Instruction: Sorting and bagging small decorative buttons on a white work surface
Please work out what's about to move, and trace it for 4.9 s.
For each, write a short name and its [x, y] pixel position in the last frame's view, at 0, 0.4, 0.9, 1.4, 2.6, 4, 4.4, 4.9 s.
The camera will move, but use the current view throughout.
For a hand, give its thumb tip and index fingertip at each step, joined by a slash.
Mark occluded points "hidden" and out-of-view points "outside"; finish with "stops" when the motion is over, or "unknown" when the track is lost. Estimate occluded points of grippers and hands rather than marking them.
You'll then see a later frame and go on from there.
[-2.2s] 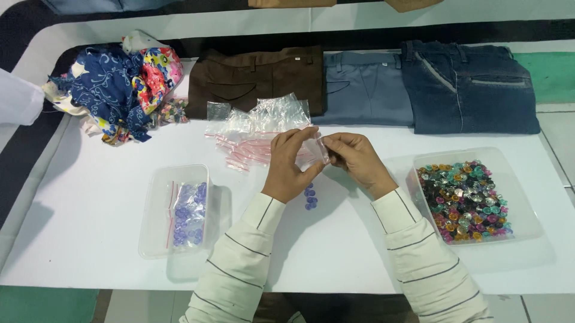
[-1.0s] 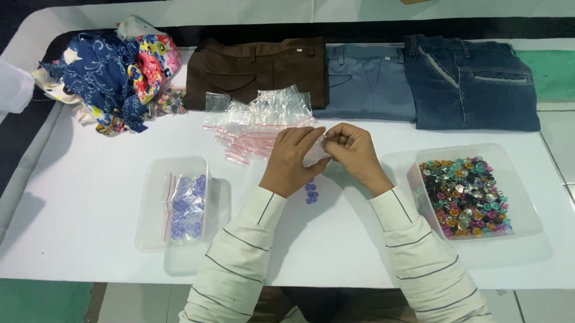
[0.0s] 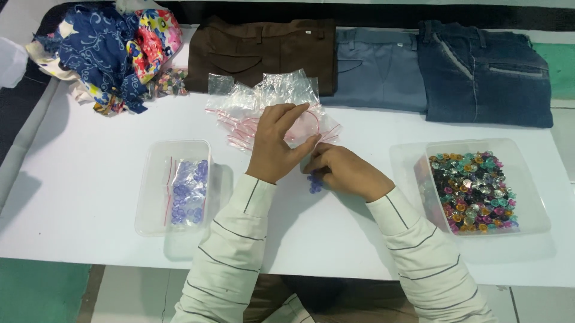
small clear zip bag: [303, 128] [303, 127] [316, 137] [299, 127] [316, 137] [302, 129] [315, 135] [296, 124]
purple button: [314, 172] [317, 158] [326, 124] hidden hidden hidden hidden hidden
purple button: [317, 177] [317, 177] [317, 177] [317, 177] [329, 127] hidden hidden hidden
purple button: [315, 185] [315, 185] [315, 185] [315, 185] [315, 185] [316, 176] [335, 120] hidden
left hand: [316, 136]/[308, 105] [315, 137]/[308, 105] [335, 146]/[327, 115] [316, 133]/[301, 103] [330, 146]/[324, 114] [315, 134]/[306, 106] [328, 141]/[319, 112] [309, 126]/[294, 100]
right hand: [324, 177]/[303, 173] [325, 165]/[314, 159] [328, 128]/[325, 117] [326, 175]/[307, 170] [338, 132]/[327, 125] [320, 181]/[317, 179] [331, 122]/[334, 115] [323, 199]/[318, 176]

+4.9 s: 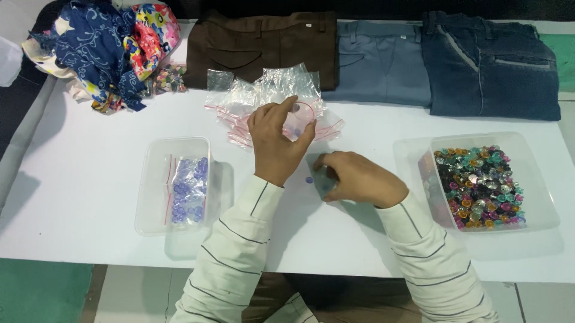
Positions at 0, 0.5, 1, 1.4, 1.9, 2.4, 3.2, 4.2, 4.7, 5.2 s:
small clear zip bag: [298, 122] [299, 123] [316, 133] [318, 136] [324, 161] [320, 156] [176, 182] [185, 178] [193, 180] [193, 180]
purple button: [309, 179] [312, 179] [345, 117] hidden hidden hidden hidden hidden hidden hidden
purple button: [323, 186] [333, 155] [344, 118] hidden hidden hidden hidden hidden hidden hidden
left hand: [312, 124]/[296, 98] [313, 125]/[299, 100] [330, 140]/[320, 112] [327, 142]/[320, 114] [319, 148]/[322, 142] [312, 143]/[310, 137] [154, 183]/[147, 186] [173, 191]/[163, 186] [173, 176]/[159, 171] [319, 185]/[313, 169]
right hand: [327, 199]/[321, 175] [315, 186]/[308, 179] [342, 123]/[342, 113] [326, 139]/[334, 122] [332, 151]/[332, 137] [318, 168]/[318, 159] [195, 182]/[181, 162] [204, 177]/[205, 172] [212, 168]/[213, 160] [339, 181]/[339, 165]

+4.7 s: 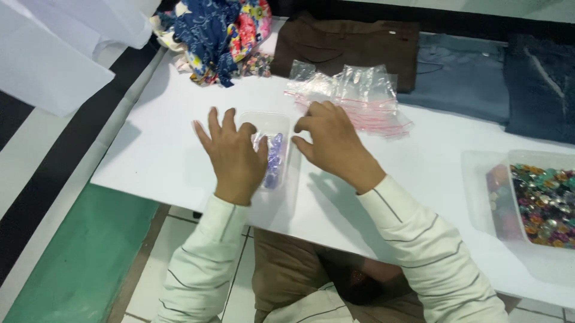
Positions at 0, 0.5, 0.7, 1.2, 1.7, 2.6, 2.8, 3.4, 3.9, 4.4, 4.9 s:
purple button: hidden hidden hidden hidden hidden hidden hidden hidden [573, 176] [566, 179] [557, 179]
left hand: [262, 141]/[253, 134] [385, 177]/[381, 161] [412, 186]/[409, 173] [545, 208]/[533, 207] [538, 198]/[552, 192] [534, 182]/[551, 163] [535, 181]/[553, 166] [534, 183]/[550, 174] [555, 186]/[574, 171] [560, 181]/[571, 175] [551, 182]/[563, 176]
right hand: [297, 140]/[299, 133] [405, 176]/[406, 162] [433, 189]/[430, 173] outside outside/[551, 221] outside [562, 201]/[560, 187] [556, 198]/[548, 182] outside outside outside

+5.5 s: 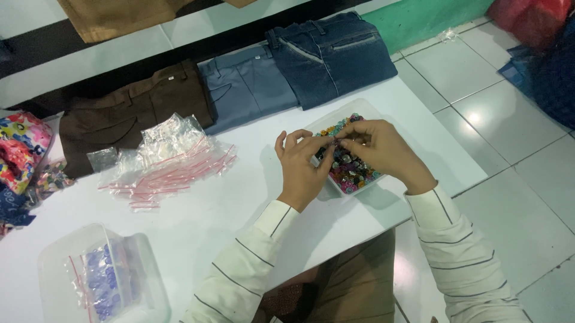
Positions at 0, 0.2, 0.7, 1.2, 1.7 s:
purple button: [334, 142] [331, 142] [298, 150] [218, 190] [217, 192]
left hand: [331, 147]/[333, 139] [330, 148]/[332, 140] [298, 155]/[297, 147] [217, 194]/[213, 189] [216, 198]/[216, 193]
right hand: [343, 142]/[337, 135] [348, 140]/[343, 134] [306, 149]/[298, 146] [224, 190]/[218, 188] [222, 193]/[216, 191]

